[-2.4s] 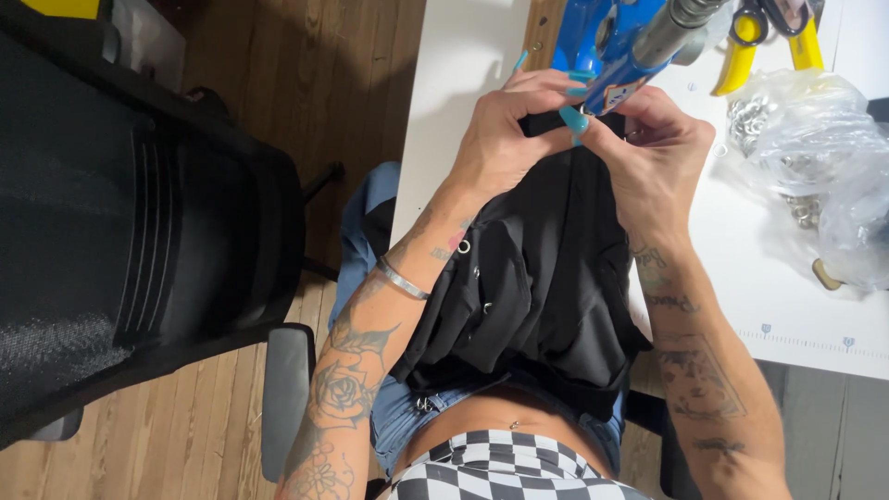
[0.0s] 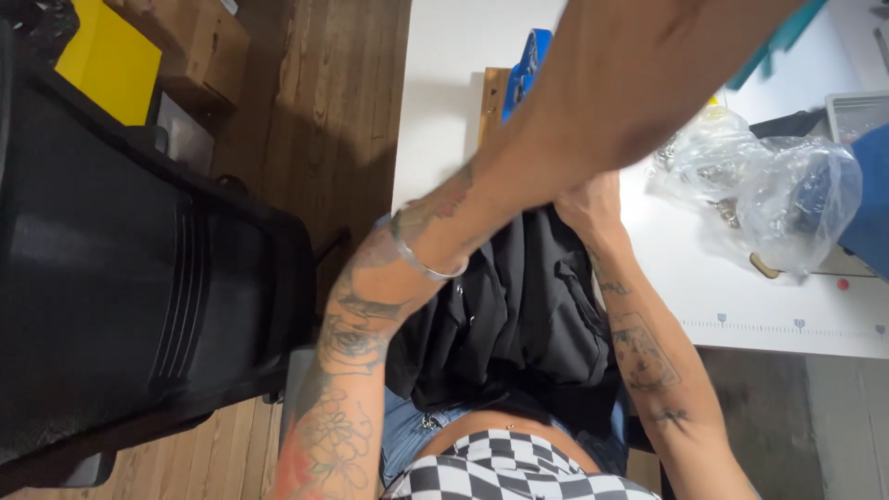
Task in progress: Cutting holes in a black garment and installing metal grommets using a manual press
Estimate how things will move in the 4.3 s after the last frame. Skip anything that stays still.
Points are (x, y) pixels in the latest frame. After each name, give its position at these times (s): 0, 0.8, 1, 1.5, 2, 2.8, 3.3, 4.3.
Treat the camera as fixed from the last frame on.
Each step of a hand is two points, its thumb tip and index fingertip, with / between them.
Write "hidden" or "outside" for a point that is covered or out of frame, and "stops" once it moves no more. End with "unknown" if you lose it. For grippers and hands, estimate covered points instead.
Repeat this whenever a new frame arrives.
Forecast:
black garment: (503, 312) (516, 325) (520, 298) (518, 294) (516, 273) (539, 296) (529, 293) (527, 294)
metal lever of the blue press: hidden (665, 185) (632, 117) (591, 31) stops
large clear plastic bag of washers: (757, 187) (757, 187) (757, 187) (757, 187) (757, 187) (757, 187) (757, 187) (767, 160)
silver grommet ring: hidden hidden hidden (533, 158) (539, 168) (551, 186) (528, 195) (523, 193)
left hand: outside/(616, 18) (736, 208)/(733, 223) unknown
right hand: (521, 160)/(539, 147) (539, 204)/(583, 151) (521, 189)/(541, 136) (570, 175)/(585, 184) (600, 136)/(597, 142) (604, 192)/(603, 179) (702, 217)/(706, 215) (751, 137)/(753, 93)

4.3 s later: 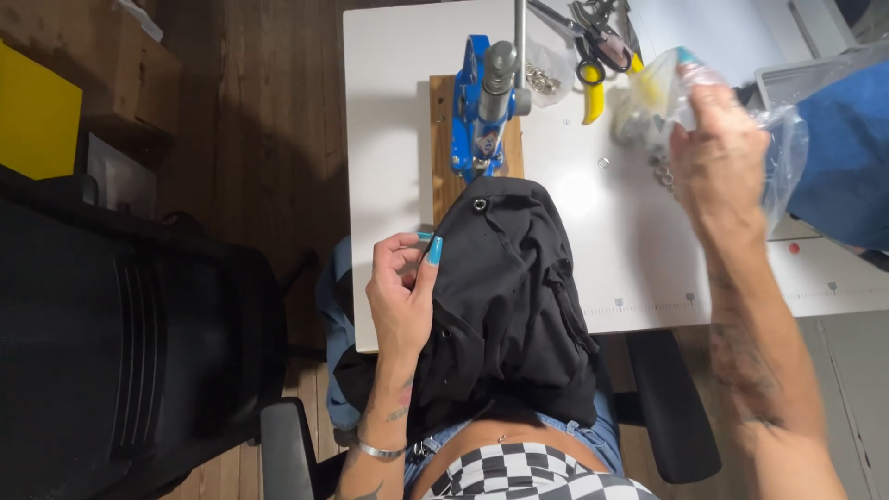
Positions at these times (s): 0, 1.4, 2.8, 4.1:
small clear bag of grommets: (546, 76) (552, 98) (559, 100) (559, 100)
silver grommet: (604, 162) (604, 162) hidden (488, 201)
left hand: (432, 253)/(419, 242) (425, 250)/(414, 243) (428, 254)/(413, 244) (439, 210)/(429, 202)
right hand: (691, 122)/(686, 79) (563, 99)/(554, 56) (619, 323)/(625, 314) (514, 201)/(515, 188)

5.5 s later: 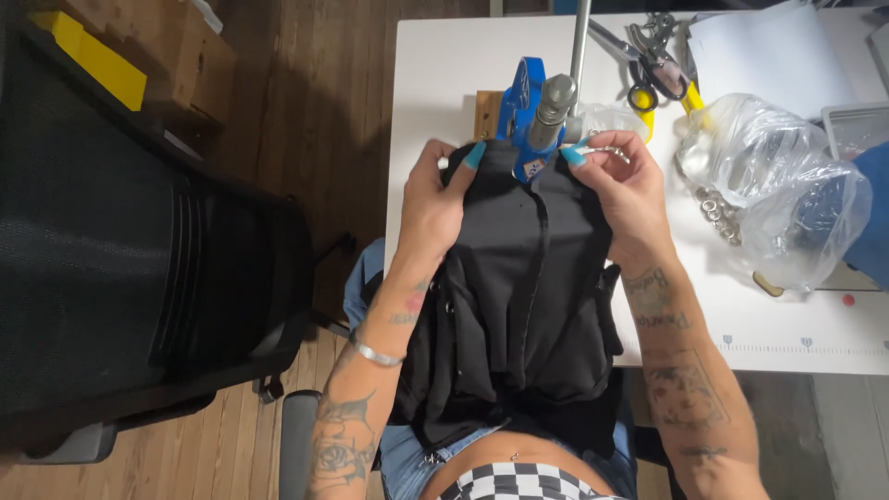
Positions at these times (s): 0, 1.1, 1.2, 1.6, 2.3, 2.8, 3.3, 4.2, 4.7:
thin metal washer: hidden hidden hidden hidden hidden hidden hidden (592, 246) (573, 243)
left hand: (473, 155)/(466, 169) (481, 151)/(455, 126) (496, 175)/(481, 134) (526, 192)/(526, 165) (525, 193)/(519, 172) stops
right hand: (572, 162)/(592, 143) (562, 147)/(585, 136) (559, 147)/(583, 136) (551, 148)/(577, 142) (624, 148)/(640, 124) (638, 228)/(641, 186) (657, 379)/(641, 373) (576, 256)/(604, 233) (577, 243)/(577, 235)

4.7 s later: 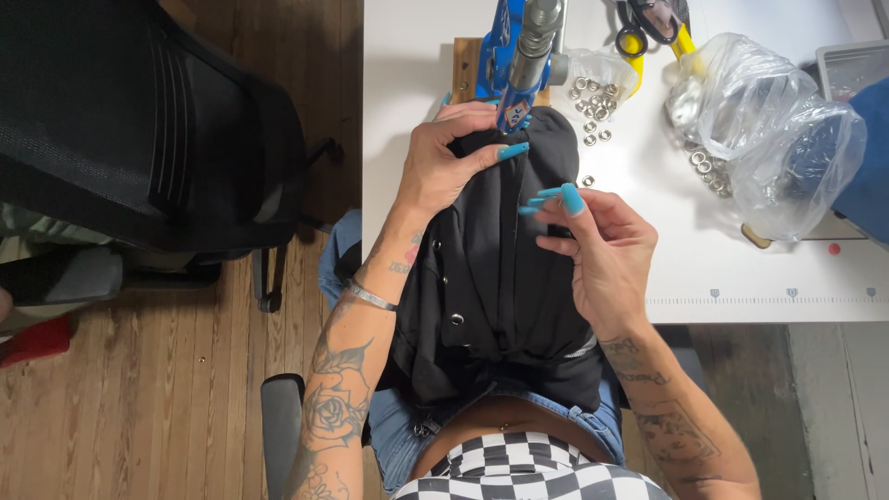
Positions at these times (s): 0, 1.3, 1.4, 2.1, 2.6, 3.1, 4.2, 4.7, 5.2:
black garment: (497, 264) (502, 265) (501, 267) (490, 278) (492, 272) (483, 254) (498, 304) (461, 263) (497, 266)
metal lever of the blue press: (563, 25) (563, 25) (563, 25) (563, 25) outside outside hidden (590, 81) outside
thin metal washer: (561, 199) (578, 177) (568, 172) (503, 138) hidden hidden hidden hidden hidden
left hand: (514, 148)/(503, 125) (516, 151)/(503, 126) (515, 151)/(502, 126) (515, 161)/(502, 126) (517, 153)/(504, 124) (426, 37)/outside outside (729, 284)/(730, 259) outside
right hand: (565, 198)/(565, 190) (562, 180)/(585, 161) (544, 165)/(569, 144) (476, 143)/(492, 121) (474, 135)/(489, 120) (492, 133)/(507, 123) (507, 131)/(520, 118) (524, 123)/(532, 95) (577, 92)/(573, 65)

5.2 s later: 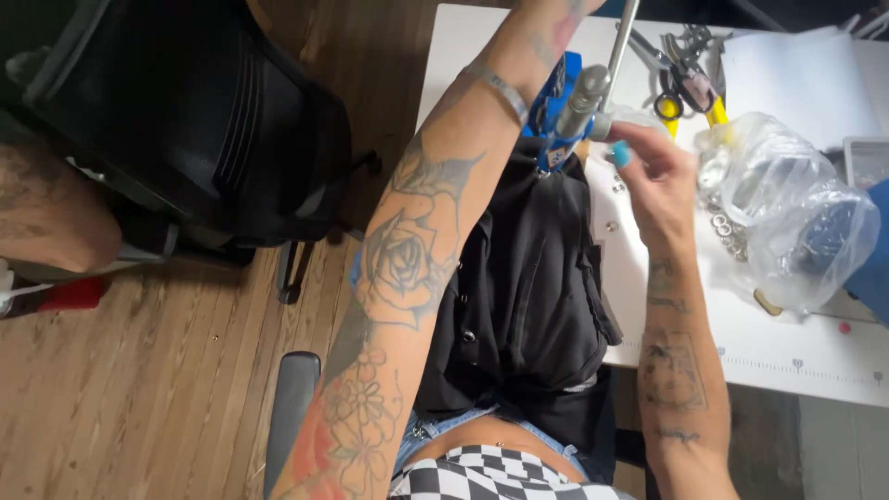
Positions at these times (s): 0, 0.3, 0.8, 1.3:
metal lever of the blue press: (622, 39) (629, 6) stops
silver grommet: (543, 171) (539, 179) (532, 194) (524, 209)
left hand: outside (479, 112)/(462, 122) (469, 186)/(457, 206) (479, 256)/(481, 231)
right hand: (612, 147)/(611, 123) (573, 183)/(590, 175) (609, 150)/(617, 154) (559, 210)/(568, 204)

